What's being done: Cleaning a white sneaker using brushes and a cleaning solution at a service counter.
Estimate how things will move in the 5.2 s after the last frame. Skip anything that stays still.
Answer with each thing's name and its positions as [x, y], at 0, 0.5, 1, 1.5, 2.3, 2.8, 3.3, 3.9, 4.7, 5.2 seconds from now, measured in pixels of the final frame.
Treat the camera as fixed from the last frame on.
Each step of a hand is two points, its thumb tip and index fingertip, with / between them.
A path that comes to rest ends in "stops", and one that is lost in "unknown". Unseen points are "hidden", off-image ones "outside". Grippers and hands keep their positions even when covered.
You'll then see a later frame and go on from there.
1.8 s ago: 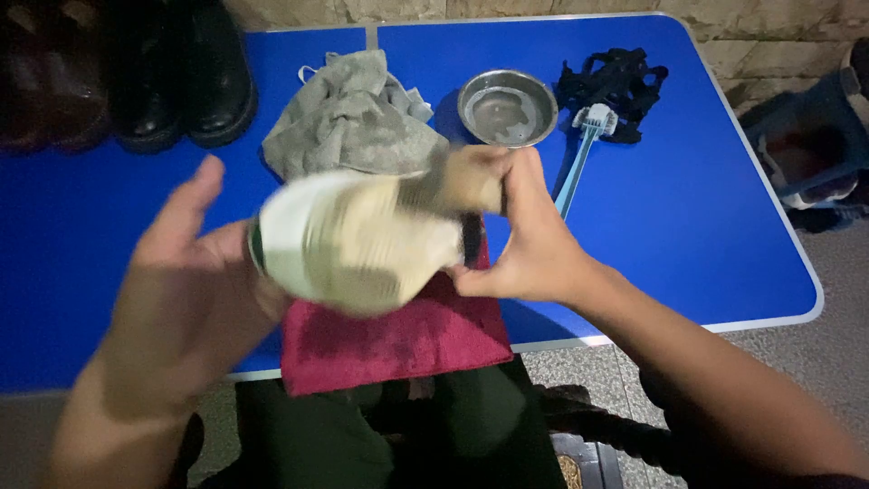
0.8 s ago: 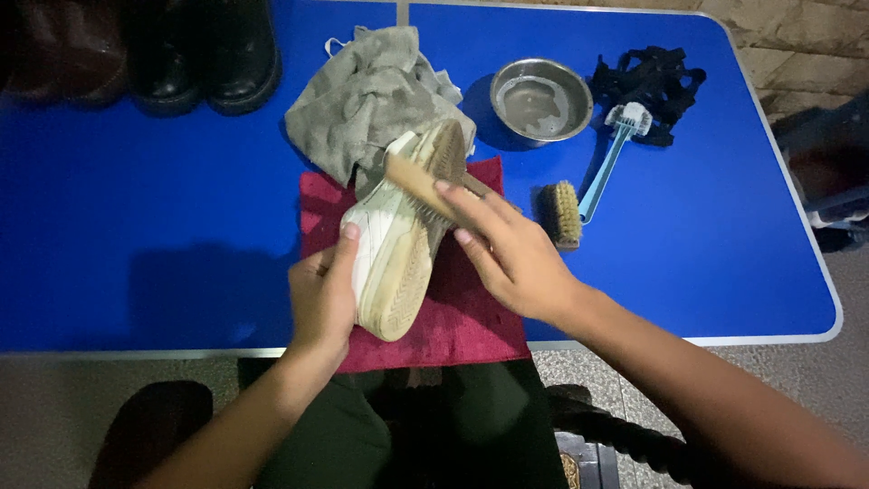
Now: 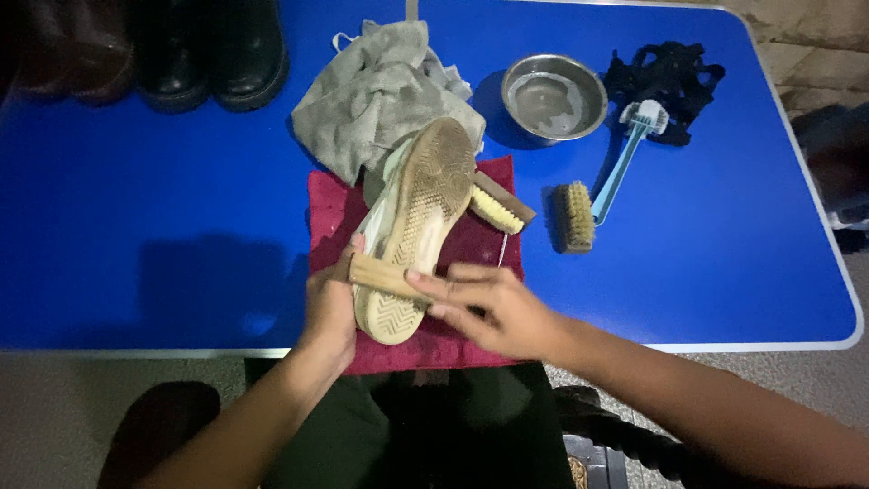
white Reebok sneaker: [414, 231] [408, 234] [411, 238] [413, 241] [413, 244] [421, 252] [429, 253] [434, 257] [431, 244] [422, 244]
long-handled wooden brush: [407, 283] [392, 283] [390, 286] [421, 236] [455, 224] [532, 138] [573, 97] [569, 104] [585, 106] [579, 103]
left hand: [364, 235]/[379, 265] [362, 219]/[376, 252] [364, 237]/[368, 272] [371, 240]/[374, 274] [372, 236]/[375, 276] [387, 263]/[381, 304] [398, 257]/[401, 291] [416, 275]/[410, 304] [376, 221]/[396, 281] [410, 258]/[392, 286]
right hand: [435, 309]/[410, 283] [433, 312]/[402, 282] [421, 311]/[413, 305] [441, 263]/[428, 249] [481, 246]/[473, 196] [553, 180]/[545, 152] [597, 130]/[590, 99] [592, 126]/[584, 117] [610, 137]/[615, 88] [603, 144]/[595, 119]

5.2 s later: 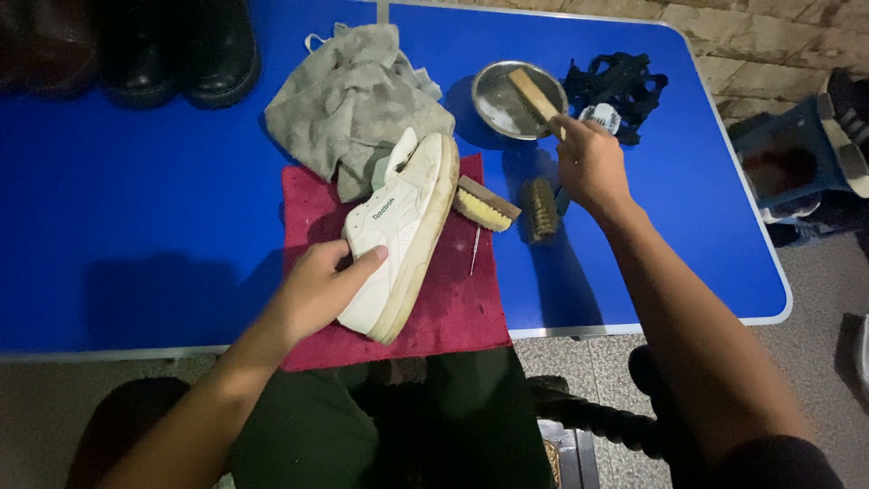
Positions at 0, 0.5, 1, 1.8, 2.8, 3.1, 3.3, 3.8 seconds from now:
long-handled wooden brush: [540, 103] [546, 109] [547, 122] [553, 122] [559, 129] [553, 122] stops
left hand: [387, 249]/[370, 277] [379, 243]/[376, 269] [381, 245]/[377, 265] stops
right hand: [563, 144]/[556, 121] [572, 153]/[565, 129] [574, 157]/[575, 134] [570, 149]/[588, 159] [571, 175]/[589, 164] [500, 198]/[502, 175] [481, 212]/[488, 203] [482, 208]/[483, 190]

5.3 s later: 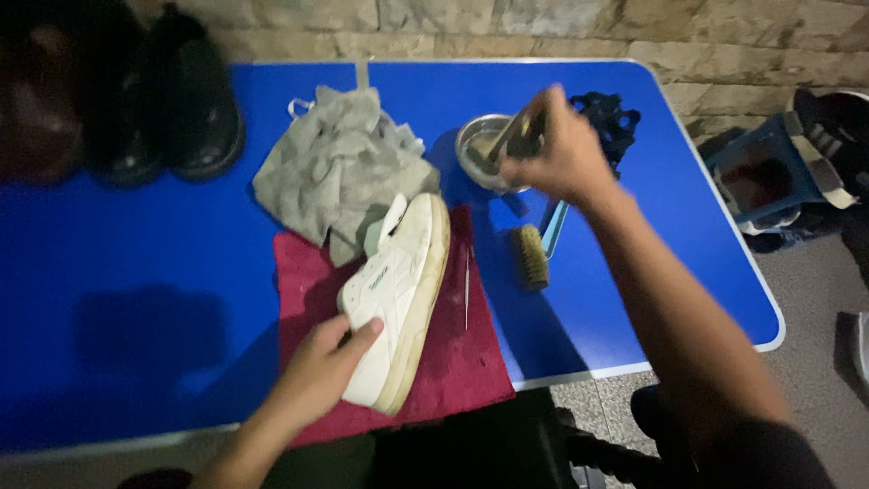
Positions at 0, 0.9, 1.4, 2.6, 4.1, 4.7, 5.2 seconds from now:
dark block brush with yellow bristles: [517, 140] [484, 155] [487, 138] [495, 125] [523, 149] [450, 318] [432, 343]
left hand: [379, 324]/[386, 320] [378, 324]/[383, 332] [377, 324]/[382, 332] [380, 323]/[384, 327] [371, 320]/[364, 303] [387, 337]/[382, 326] [397, 328]/[383, 316]
right hand: [504, 166]/[531, 120] [501, 176]/[479, 132] [459, 132]/[515, 96] [471, 120]/[520, 86] [513, 168]/[550, 137] [442, 363]/[465, 275] [438, 376]/[456, 320]

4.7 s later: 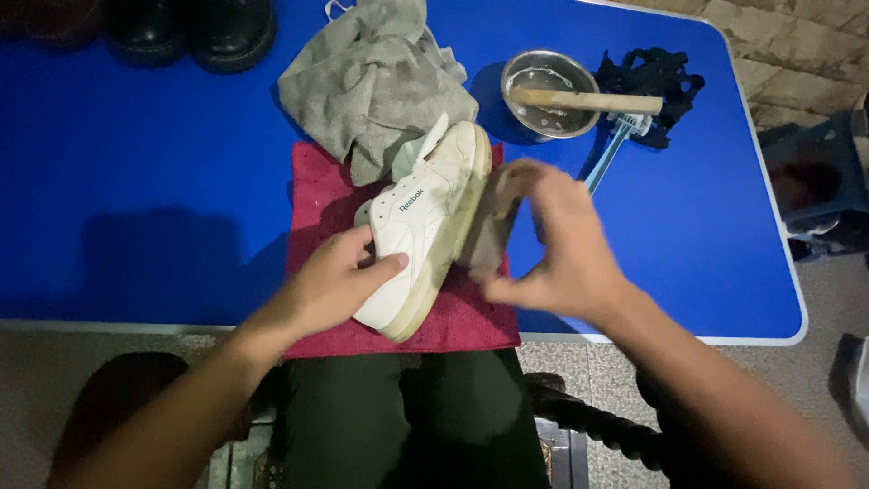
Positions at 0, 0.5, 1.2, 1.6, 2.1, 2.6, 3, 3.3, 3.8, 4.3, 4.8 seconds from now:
white Reebok sneaker: [425, 228] [427, 218] [430, 215] stops
dark block brush with yellow bristles: [486, 224] [452, 258] [471, 222] [435, 290] [445, 288] [458, 269] [462, 239] [464, 222] [468, 233] stops
left hand: [401, 258]/[395, 250] [412, 251]/[398, 240] [411, 246]/[390, 251] [411, 237]/[394, 236] [413, 239]/[396, 235] [419, 232]/[402, 229] [405, 239]/[390, 240] [412, 242]/[395, 242] [423, 236]/[407, 240] stops
right hand: [458, 288]/[498, 201] [447, 307]/[477, 250] [458, 265]/[506, 225] [426, 351]/[456, 289] [426, 352]/[468, 304] [438, 339]/[470, 256] [450, 302]/[473, 225] [452, 276]/[493, 238] [459, 285]/[507, 238] stops

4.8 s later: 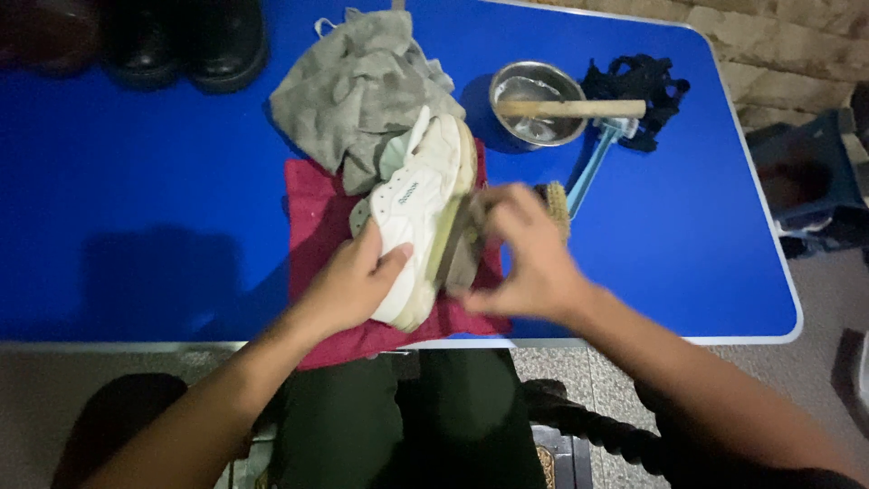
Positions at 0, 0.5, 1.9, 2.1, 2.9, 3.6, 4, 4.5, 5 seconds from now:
white Reebok sneaker: [417, 220] [412, 220] [416, 209] [418, 214] [418, 238] [424, 263] [409, 264] [442, 245] [412, 212]
dark block brush with yellow bristles: [456, 244] [463, 233] [429, 305] [455, 255] [475, 281] [523, 256] [502, 289] [556, 227] [549, 198]
left hand: [411, 241]/[394, 246] [404, 243]/[386, 250] [406, 238]/[390, 241] [410, 242]/[394, 241] [406, 286]/[385, 183] [449, 311]/[404, 188] [434, 314]/[398, 221] [477, 272]/[441, 134] [461, 219]/[418, 143]
right hand: [449, 300]/[491, 245] [450, 286]/[501, 232] [422, 363]/[454, 302] [440, 303]/[488, 255] [480, 339]/[520, 265] [530, 317]/[582, 248] [519, 335]/[562, 273] [560, 293]/[623, 228] [517, 266]/[586, 186]

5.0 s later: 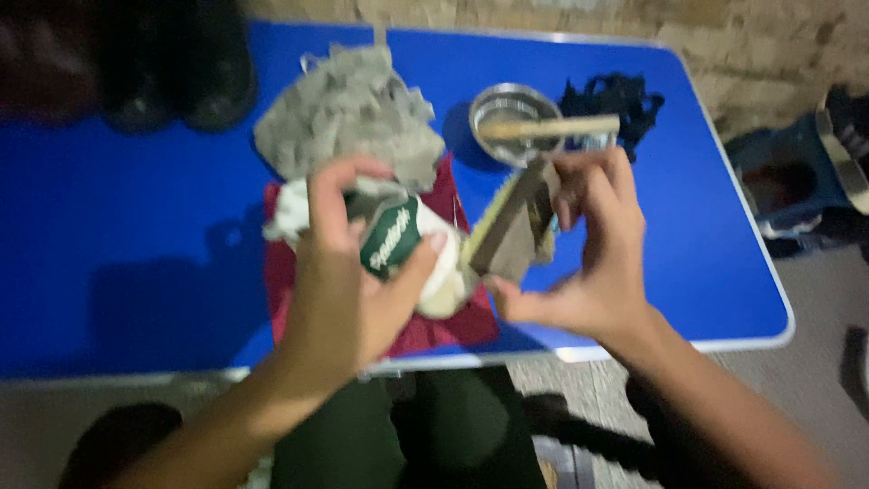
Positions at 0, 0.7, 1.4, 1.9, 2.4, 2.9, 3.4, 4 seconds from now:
white Reebok sneaker: [387, 240] [339, 260] [335, 252] [325, 256] [325, 251] [325, 252] [322, 249] [313, 250]
dark block brush with yellow bristles: [513, 221] [455, 266] [435, 314] [435, 297] [437, 273] [446, 254] [442, 258] [427, 281]
left hand: [433, 244]/[388, 178] [406, 263]/[378, 225] [402, 264]/[375, 229] [394, 257]/[364, 228] [399, 257]/[372, 232] [397, 249]/[367, 231] [395, 247]/[360, 228] [399, 254]/[367, 239]
right hand: [486, 286]/[548, 208] [447, 322]/[508, 269] [432, 379]/[473, 320] [438, 366]/[478, 295] [430, 325]/[476, 271] [438, 298]/[489, 258] [430, 309]/[491, 260] [410, 334]/[464, 287]

